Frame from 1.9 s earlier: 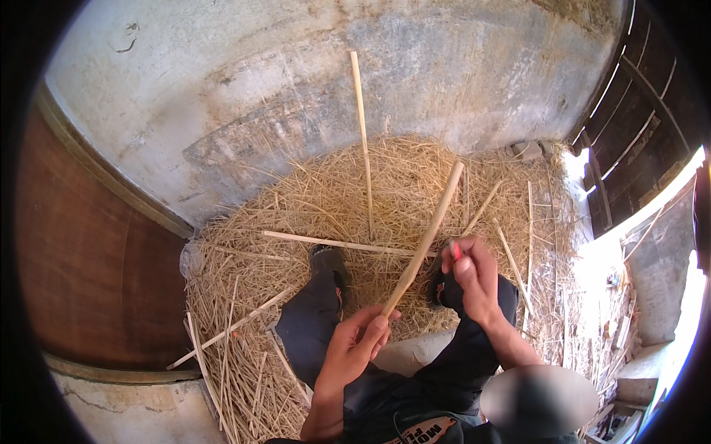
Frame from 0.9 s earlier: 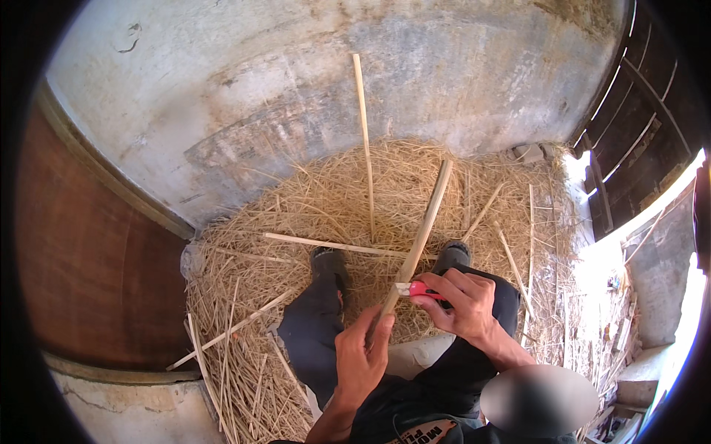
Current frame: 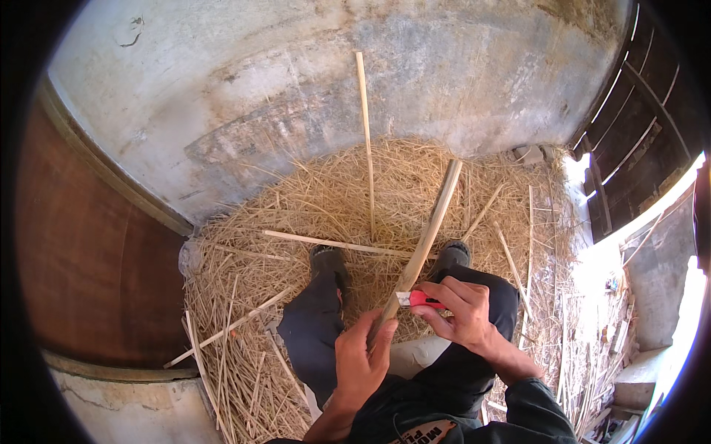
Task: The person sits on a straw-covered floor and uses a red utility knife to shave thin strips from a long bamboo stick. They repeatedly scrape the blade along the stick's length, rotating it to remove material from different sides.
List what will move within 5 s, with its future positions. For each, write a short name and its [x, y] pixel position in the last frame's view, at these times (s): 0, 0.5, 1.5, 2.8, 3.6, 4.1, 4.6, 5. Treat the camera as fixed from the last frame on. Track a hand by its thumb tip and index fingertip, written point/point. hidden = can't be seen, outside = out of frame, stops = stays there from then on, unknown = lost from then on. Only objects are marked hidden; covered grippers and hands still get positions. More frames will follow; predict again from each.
long bamboo stick: [413, 266] [412, 267] [407, 288] [443, 309] [448, 303] [444, 290] [415, 271] [409, 263]
red utility knife: [428, 300] [428, 295] [489, 253] [511, 258] [506, 267] [506, 251] [483, 208] [472, 199]
left hand: [393, 321]/[386, 315] [391, 320]/[384, 313] [390, 332]/[385, 329] [287, 297]/[279, 302] [318, 235]/[316, 237] [336, 239]/[335, 240] [390, 312]/[399, 310] [390, 302]/[394, 316]
right hand: [410, 310]/[421, 289] [414, 304]/[424, 285] [479, 254]/[475, 233] [509, 242]/[493, 244] [496, 256]/[482, 256] [492, 241]/[476, 241] [455, 218]/[437, 211] [446, 211]/[437, 211]

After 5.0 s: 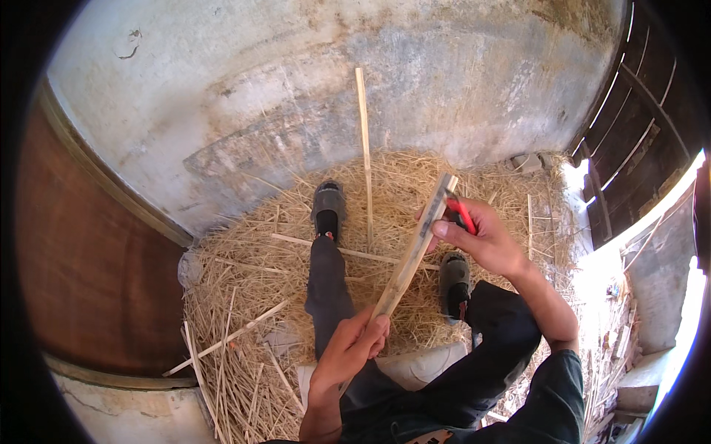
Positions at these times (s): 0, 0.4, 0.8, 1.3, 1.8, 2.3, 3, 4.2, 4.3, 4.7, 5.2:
long bamboo stick: [400, 280] [412, 277] [412, 271] [406, 274] [385, 310] [400, 277] [395, 303] [384, 290] [389, 283] [395, 286] [383, 306]
red utility knife: [463, 215] [458, 266] [443, 274] [440, 265] [506, 185] [425, 275] [485, 205] [435, 263] [424, 277] [439, 243] [468, 222]
left hand: [383, 318]/[387, 331] [391, 311]/[398, 328] [400, 305]/[394, 314] [393, 311]/[388, 319] [374, 339]/[371, 345] [382, 304]/[386, 333] [375, 334]/[377, 355] [374, 316]/[374, 330] [379, 310]/[378, 323] [386, 312]/[381, 321] [373, 334]/[368, 342]
right hand: [436, 228]/[428, 228] [444, 279]/[447, 256] [433, 284]/[438, 262] [432, 275]/[437, 256] [490, 190]/[491, 180] [417, 284]/[421, 265] [473, 207]/[475, 198] [429, 268]/[429, 253] [417, 284]/[420, 267] [425, 263]/[428, 248] [462, 220]/[467, 218]

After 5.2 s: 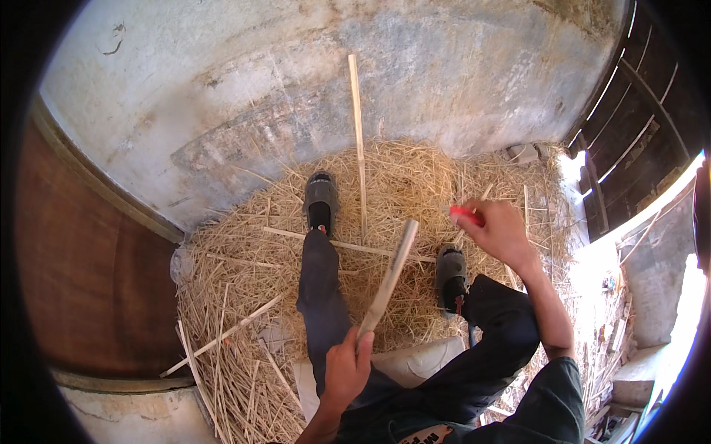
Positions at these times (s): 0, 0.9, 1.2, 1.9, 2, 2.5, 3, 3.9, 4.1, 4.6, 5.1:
long bamboo stick: [379, 304] [391, 270] [390, 271] [379, 278] [381, 272] [388, 273] [385, 282] [374, 286] [386, 272] [385, 273] [394, 313]
red utility knife: [468, 216] [420, 277] [419, 277] [424, 278] [415, 285] [415, 281] [428, 257] [438, 249] [412, 280] [414, 277] [487, 193]
left hand: [369, 334]/[364, 341] [383, 308]/[378, 314] [382, 308]/[380, 315] [372, 314]/[370, 317] [376, 310]/[372, 315] [382, 309]/[375, 315] [378, 318]/[373, 325] [365, 322]/[370, 330] [371, 314]/[376, 324] [375, 315]/[372, 322] [375, 342]/[372, 346]
right hand: [461, 214]/[467, 212] [411, 288]/[413, 265] [411, 286]/[414, 266] [416, 282]/[417, 266] [407, 294]/[410, 275] [407, 290]/[410, 271] [419, 263]/[422, 244] [425, 256]/[427, 238] [404, 291]/[408, 269] [404, 287]/[409, 268] [465, 199]/[469, 184]

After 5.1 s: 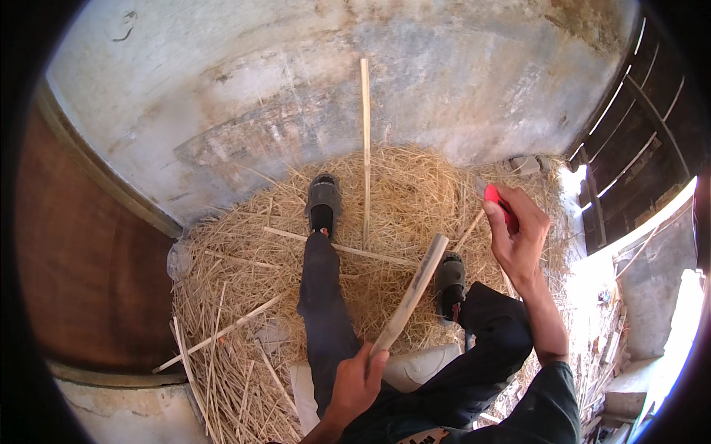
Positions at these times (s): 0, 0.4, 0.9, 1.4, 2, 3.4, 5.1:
long bamboo stick: [399, 317] [390, 284] [392, 287] [384, 302] [394, 283] [403, 309] [409, 306]
red utility knife: [499, 204] [418, 289] [429, 273] [458, 244] [420, 288] [468, 222] [477, 224]
left hand: [379, 346]/[375, 350] [380, 323]/[373, 327] [383, 326]/[377, 330] [376, 336]/[369, 341] [387, 320]/[378, 326] [385, 328]/[384, 350] [395, 310]/[414, 316]
right hand: [478, 208]/[482, 194] [409, 299]/[413, 279] [422, 279]/[425, 263] [446, 250]/[449, 235] [414, 295]/[418, 276] [437, 240]/[430, 229] [445, 254]/[441, 230]

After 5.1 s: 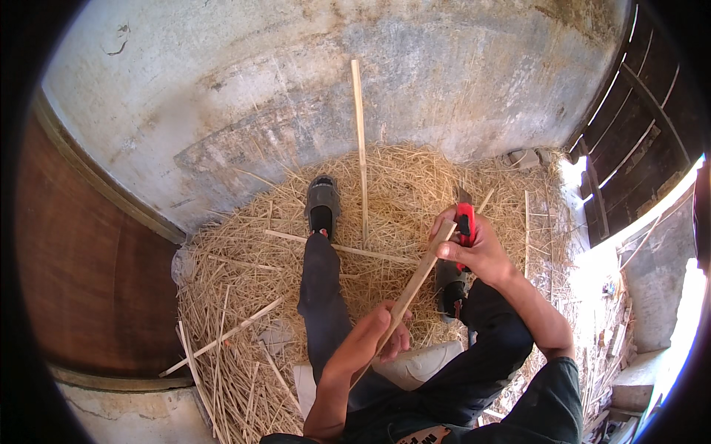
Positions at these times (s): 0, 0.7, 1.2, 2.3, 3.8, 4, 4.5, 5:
long bamboo stick: [401, 305] [390, 282] [395, 279] [380, 294] [388, 290] [387, 285] [388, 304] [380, 296]
red utility knife: [465, 221] [421, 285] [415, 287] [433, 261] [412, 292] [410, 287] [448, 229] [421, 273]
left hand: [388, 309]/[409, 315] [384, 311]/[387, 316] [390, 311]/[386, 310] [374, 321]/[374, 328] [380, 318]/[393, 333] [379, 317]/[390, 331] [377, 340]/[385, 353] [369, 323]/[382, 341]
right hand: [434, 252]/[430, 229] [414, 294]/[417, 271] [410, 298]/[411, 275] [424, 267]/[426, 247] [405, 300]/[410, 281] [403, 297]/[408, 279] [446, 226]/[450, 212] [413, 282]/[416, 265]

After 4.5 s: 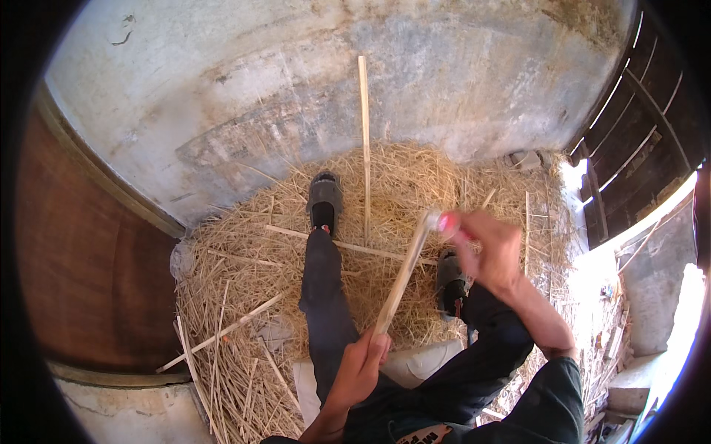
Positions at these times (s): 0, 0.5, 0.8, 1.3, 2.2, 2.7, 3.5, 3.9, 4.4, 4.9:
long bamboo stick: [392, 302] [384, 293] [388, 284] [400, 305] [386, 283] [390, 277] [386, 300] [379, 297] [391, 280] [390, 281]
red utility knife: [455, 226] [427, 271] [414, 287] [476, 201] [429, 269] [414, 281] [447, 229] [457, 225] [414, 284] [417, 275]
left hand: [381, 337]/[388, 350] [374, 320]/[386, 338] [384, 313]/[387, 320] [388, 336]/[390, 347] [374, 304]/[392, 317] [382, 307]/[388, 316] [373, 332]/[379, 341] [370, 326]/[375, 336] [384, 311]/[383, 314] [385, 313]/[382, 315]
right hand: [453, 224]/[457, 210] [419, 279]/[423, 262] [407, 297]/[410, 277] [465, 204]/[468, 193] [419, 279]/[423, 261] [408, 292]/[411, 273] [443, 230]/[448, 214] [447, 230]/[450, 218] [407, 293]/[411, 277] [411, 282]/[415, 266]

